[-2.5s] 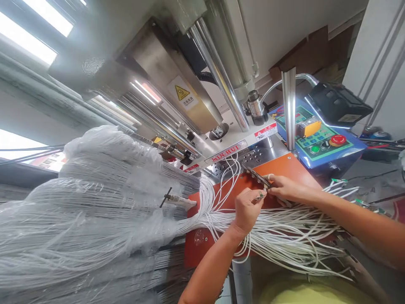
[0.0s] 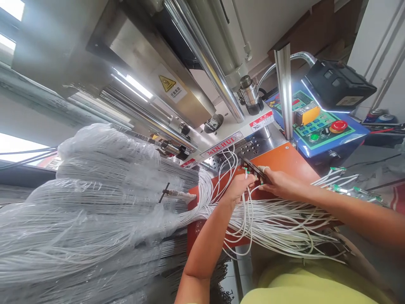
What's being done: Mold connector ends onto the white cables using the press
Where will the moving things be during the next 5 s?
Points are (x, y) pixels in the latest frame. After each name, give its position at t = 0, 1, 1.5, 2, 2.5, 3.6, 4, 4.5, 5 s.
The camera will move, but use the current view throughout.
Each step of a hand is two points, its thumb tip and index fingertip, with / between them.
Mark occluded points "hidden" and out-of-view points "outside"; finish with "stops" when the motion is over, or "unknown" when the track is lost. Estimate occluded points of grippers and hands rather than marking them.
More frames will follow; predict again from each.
small bunch of white cables: (247, 205) (245, 204) (246, 203) (246, 202) (246, 203) (244, 197) stops
left hand: (258, 177)/(255, 181) (252, 176)/(250, 174) (247, 177)/(252, 175) (247, 176)/(253, 175) (246, 176)/(254, 175) (235, 166)/(236, 159) (243, 171)/(246, 171) (242, 172)/(246, 171) (248, 175)/(249, 171)

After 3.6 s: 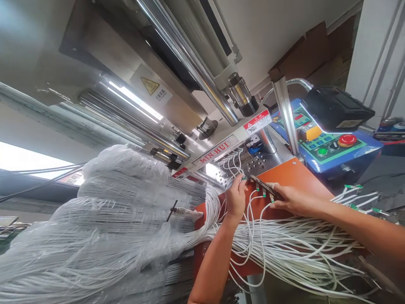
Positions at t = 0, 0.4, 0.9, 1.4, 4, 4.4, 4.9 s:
metal connector fixture bar: (266, 187) (266, 188) (266, 188) (265, 194) (277, 200) stops
metal connector fixture bar: hidden hidden hidden hidden (245, 156) (267, 162) (265, 176)
small bunch of white cables: (254, 215) (254, 216) (255, 216) (257, 216) (255, 224) stops
small bunch of white cables: (234, 166) (234, 166) (234, 166) (234, 166) (236, 183) (233, 200) (240, 221)
left hand: (243, 182)/(243, 175) (251, 188)/(255, 187) (250, 188)/(255, 187) (257, 191)/(258, 187) (238, 183)/(239, 194) (233, 208)/(237, 218) (234, 234)/(241, 241)
right hand: (271, 204)/(264, 191) (271, 204)/(265, 192) (274, 206)/(268, 196) (279, 207)/(272, 188) (241, 154)/(243, 155) (284, 162)/(286, 166) (265, 177)/(259, 171)

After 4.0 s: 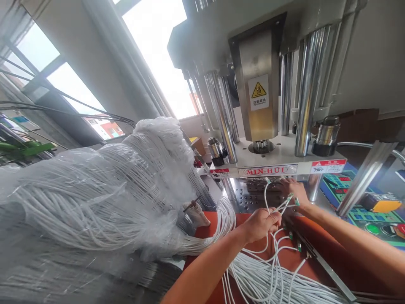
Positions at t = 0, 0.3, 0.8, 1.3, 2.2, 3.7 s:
metal connector fixture bar: (311, 252) (311, 252) (311, 252) (311, 252) (311, 252) (301, 230)
metal connector fixture bar: (278, 187) (303, 206) (306, 221) (292, 222) (317, 222) (322, 223)
small bunch of white cables: (280, 258) (280, 258) (280, 258) (280, 258) (280, 258) (285, 241)
small bunch of white cables: (275, 211) (275, 228) (287, 257) (283, 271) hidden hidden
left hand: (284, 213)/(278, 225) (285, 238)/(276, 252) (293, 271)/(282, 283) (293, 296)/(273, 301) (196, 186)/(190, 195) (308, 260)/(316, 268)
right hand: (280, 185)/(280, 187) (332, 217)/(330, 222) (316, 222)/(306, 211) (301, 238)/(292, 236) (329, 262)/(317, 240) (313, 257)/(303, 245)

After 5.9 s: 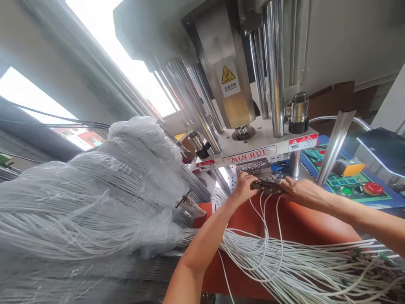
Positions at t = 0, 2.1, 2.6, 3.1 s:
metal connector fixture bar: (270, 185) (259, 166) (247, 167) (246, 168)
small bunch of white cables: (269, 213) (257, 190) stops
left hand: (260, 190)/(260, 182) (245, 165)/(241, 159) (242, 169)/(240, 162) (240, 174)/(243, 170)

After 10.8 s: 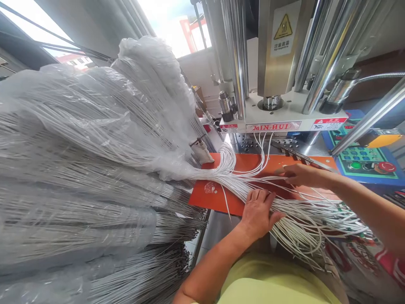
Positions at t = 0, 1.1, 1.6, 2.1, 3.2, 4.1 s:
metal connector fixture bar: (304, 158) (304, 158) (304, 158) (304, 158) (304, 158) (296, 161)
small bunch of white cables: (278, 179) (296, 178) (294, 220) (310, 200) (288, 212) (278, 201)
left hand: (286, 216)/(276, 194) (291, 190)/(287, 171) (318, 239)/(309, 234) (314, 210)/(314, 222) (308, 183)/(301, 195) (290, 171)/(287, 175)
right hand: (285, 180)/(273, 176) (303, 184)/(307, 187) (301, 211)/(300, 213) unknown

